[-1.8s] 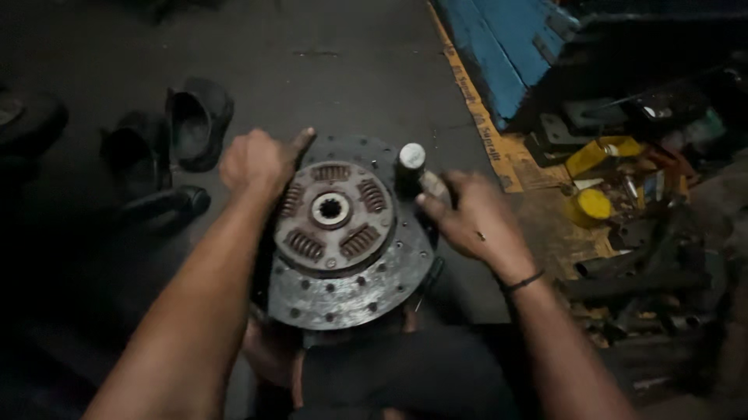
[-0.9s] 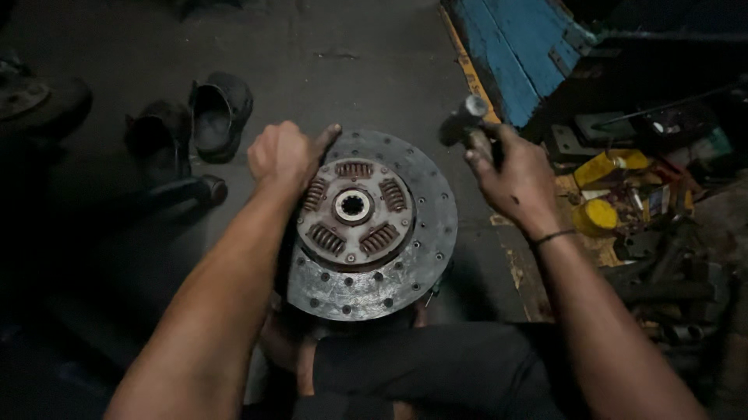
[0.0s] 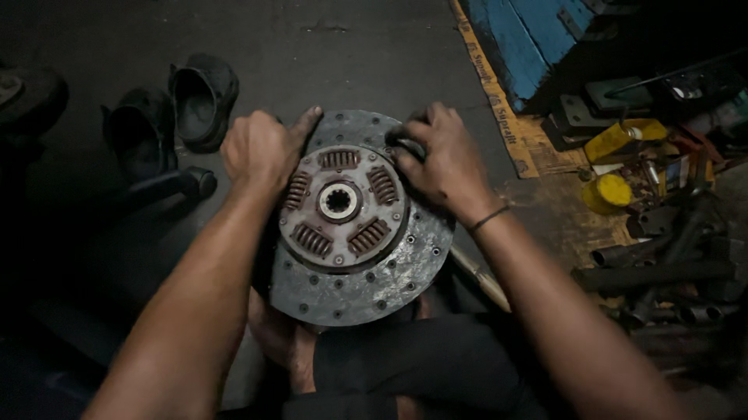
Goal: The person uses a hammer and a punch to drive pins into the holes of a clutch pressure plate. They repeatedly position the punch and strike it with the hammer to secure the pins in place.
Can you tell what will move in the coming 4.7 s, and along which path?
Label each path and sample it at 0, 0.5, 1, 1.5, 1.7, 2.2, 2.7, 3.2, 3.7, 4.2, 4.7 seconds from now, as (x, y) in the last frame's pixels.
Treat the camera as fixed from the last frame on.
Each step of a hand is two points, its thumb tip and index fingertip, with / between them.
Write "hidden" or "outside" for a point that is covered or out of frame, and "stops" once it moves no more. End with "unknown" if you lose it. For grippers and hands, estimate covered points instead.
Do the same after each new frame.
round clutch disc with springs: (339, 204) (338, 202) (289, 219) (303, 229) (326, 220) (346, 208) (346, 207) (343, 207) (343, 204) (352, 36) (342, 148)
small metal punch: hidden hidden (411, 199) (423, 128) (430, 85) (410, 131) (408, 132) (405, 133) hidden hidden hidden
left hand: (319, 115)/(279, 146) (317, 114)/(275, 143) (283, 126)/(244, 162) (295, 131)/(250, 168) (310, 126)/(266, 162) (320, 119)/(284, 155) (322, 120)/(285, 156) (319, 118)/(279, 150) (316, 116)/(273, 150) outside (269, 89)/(241, 104)
right hand: (399, 149)/(401, 132) (392, 149)/(398, 136) (428, 188)/(436, 184) (399, 152)/(405, 146) (433, 77)/(438, 67) (422, 120)/(432, 109) (402, 145)/(389, 130) (424, 122)/(423, 117) (428, 156)/(438, 167) (494, 90)/(507, 57) (374, 223)/(354, 210)

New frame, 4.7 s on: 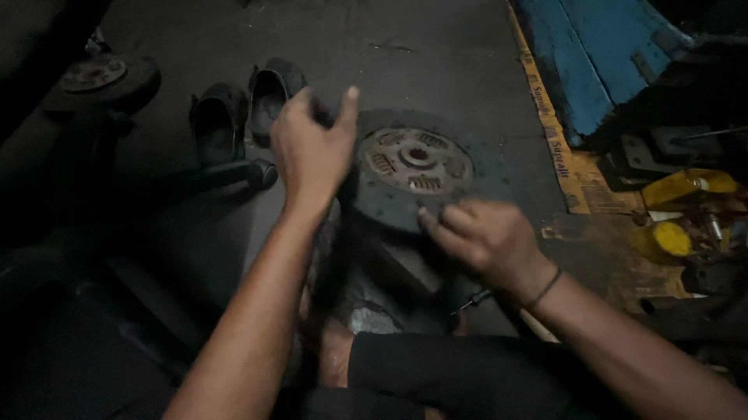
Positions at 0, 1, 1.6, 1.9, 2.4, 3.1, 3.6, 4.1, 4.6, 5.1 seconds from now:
small metal punch: hidden (452, 250) (466, 262) (429, 233) hidden hidden (403, 236) hidden hidden hidden
left hand: (357, 99)/(326, 109) (352, 156)/(317, 170) (340, 165)/(312, 176) (337, 167)/(313, 176) (335, 170)/(310, 175) (335, 168)/(305, 170) (334, 169)/(303, 171) (336, 166)/(306, 175) (341, 165)/(303, 164) (326, 178)/(301, 177)
right hand: (435, 235)/(417, 221) (464, 219)/(454, 204) (498, 219)/(507, 200) (514, 176)/(481, 196) (430, 231)/(418, 245) (430, 160)/(417, 191) (457, 151)/(453, 189) (409, 171)/(401, 194) (375, 151)/(376, 173) (372, 166)/(367, 185)

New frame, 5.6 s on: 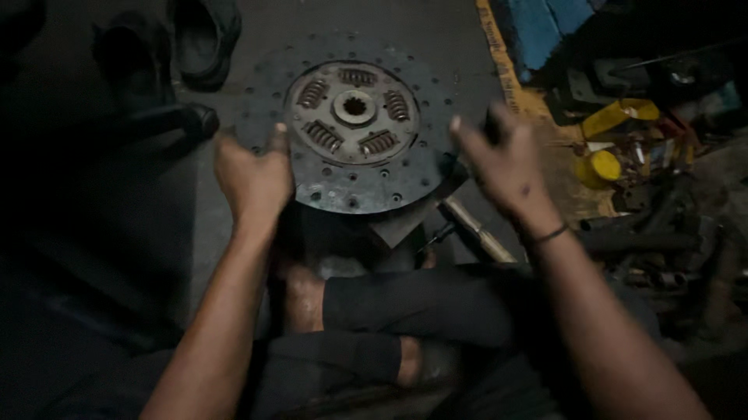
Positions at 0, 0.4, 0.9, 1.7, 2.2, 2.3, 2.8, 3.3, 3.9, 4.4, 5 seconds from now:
green-handled screwdriver: (439, 234) (439, 234) (439, 234) (435, 252) (432, 264) (432, 261) (432, 250) (412, 241) (414, 262) (416, 244) (411, 242)
left hand: (280, 127)/(230, 124) (340, 182)/(299, 110) (338, 234)/(345, 165) (254, 123)/(257, 121) (259, 128)/(260, 129) (260, 127)/(262, 126) (260, 76)/(211, 63) (314, 69)/(258, 88) (315, 70)/(259, 86) (313, 72)/(259, 92) (314, 73)/(261, 94)
right hand: (461, 116)/(474, 127) (444, 141)/(464, 150) (420, 177)/(412, 185) (458, 184)/(470, 183) (439, 290)/(448, 264) (436, 283)/(445, 263) (438, 272)/(437, 243) (412, 263)/(427, 237) (419, 276)/(439, 242) (409, 253)/(424, 227) (415, 257)/(424, 236)

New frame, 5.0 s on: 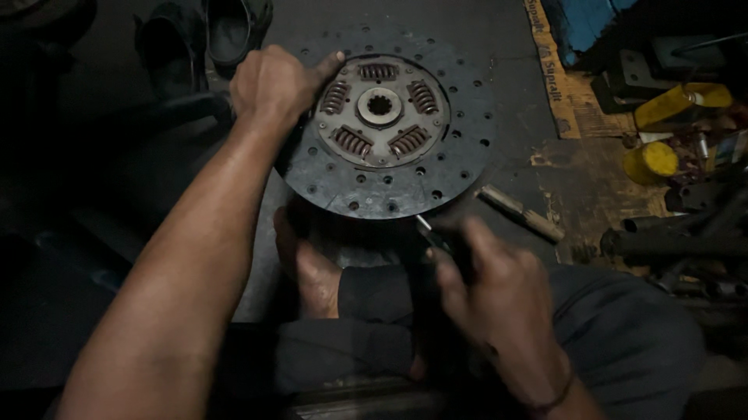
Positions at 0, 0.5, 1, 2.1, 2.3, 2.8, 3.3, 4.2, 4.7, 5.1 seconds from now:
green-handled screwdriver: (437, 239) (412, 257) (406, 229) (453, 229) (454, 215) (522, 226) (504, 202) (439, 159) (515, 252) (444, 236)
left hand: (342, 62)/(290, 85) (341, 61)/(288, 84) (341, 63)/(285, 88) (335, 60)/(284, 88) (335, 63)/(283, 91) (342, 69)/(282, 40) (385, 244)/(379, 152) (398, 233)/(373, 167) (401, 227)/(375, 166) (403, 227)/(375, 169)
right hand: (441, 256)/(451, 233) (410, 270)/(429, 251) (406, 249)/(421, 217) (439, 230)/(460, 205) (447, 226)/(465, 200) (530, 251)/(543, 211) (508, 223)/(529, 201) (453, 148)/(440, 131) (530, 279)/(526, 251) (448, 248)/(465, 241)

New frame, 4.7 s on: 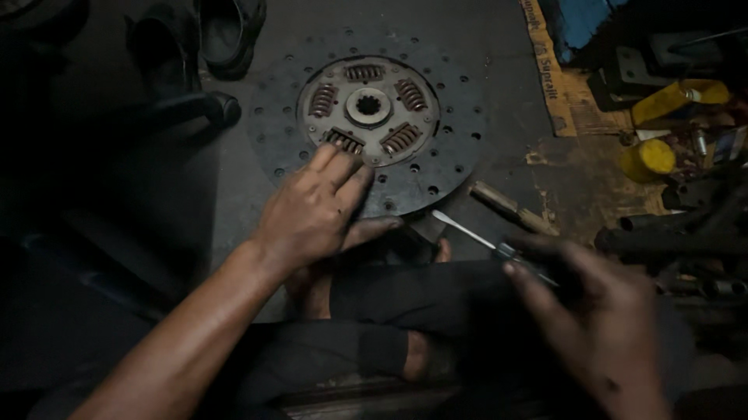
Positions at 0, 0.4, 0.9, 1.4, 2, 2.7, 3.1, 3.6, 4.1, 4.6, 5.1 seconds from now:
round clutch disc with springs: (367, 112) (368, 111) (369, 112) (370, 109) (367, 109) (281, 34) (314, 105) (408, 161) (385, 177) (399, 175) (401, 174)
green-handled screwdriver: (507, 252) (435, 236) (454, 239) (481, 227) (496, 217) (548, 154) (486, 179) (515, 208) (548, 241) (535, 150) (524, 76)
left hand: (392, 228)/(366, 166) (394, 227)/(365, 169) (397, 229)/(367, 171) (457, 242)/(460, 187) (337, 188)/(364, 144) (193, 48)/(170, 38) (157, 81)/(120, 51) (324, 68)/(315, 87) (321, 80)/(298, 100) (326, 83)/(294, 88) (306, 76)/(298, 81)
right hand: (522, 279)/(519, 251) (440, 248)/(456, 241) (454, 237)/(458, 219) (552, 174)/(498, 156) (518, 231)/(524, 199) (554, 169)/(548, 164) (535, 127)/(520, 122) (508, 152)/(519, 167) (544, 139)/(544, 167) (450, 198)/(459, 209) (535, 66)/(550, 90)

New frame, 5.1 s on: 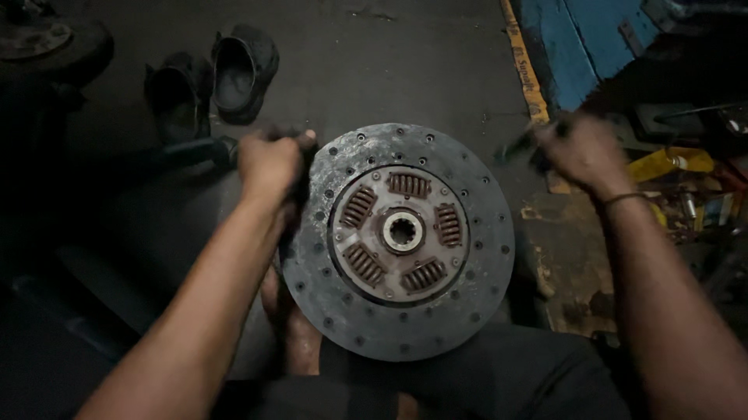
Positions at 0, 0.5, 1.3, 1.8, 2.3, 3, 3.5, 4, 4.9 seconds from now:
wooden-handled hammer: (517, 277) (517, 277) (536, 169) (543, 127) (518, 85) (495, 64) (509, 67) (509, 74) (509, 57)
green-handled screwdriver: (520, 145) (437, 122) (353, 75) (371, 74) (400, 73) (422, 88) (425, 90) (392, 72) (419, 86)
left hand: (315, 136)/(306, 140) (377, 131)/(365, 108) (365, 97)/(362, 95) (369, 92)/(366, 88) (392, 101)/(391, 96) (407, 115)/(400, 104) (408, 118)/(402, 108) (386, 96)/(382, 100) (404, 116)/(392, 109)
right hand: (530, 136)/(545, 157) (468, 96)/(468, 119) (449, 246)/(454, 246) (540, 161)/(554, 151) (503, 124)/(522, 99) (491, 97)/(510, 43) (503, 111)/(518, 63) (491, 121)/(508, 74) (488, 107)/(517, 48)

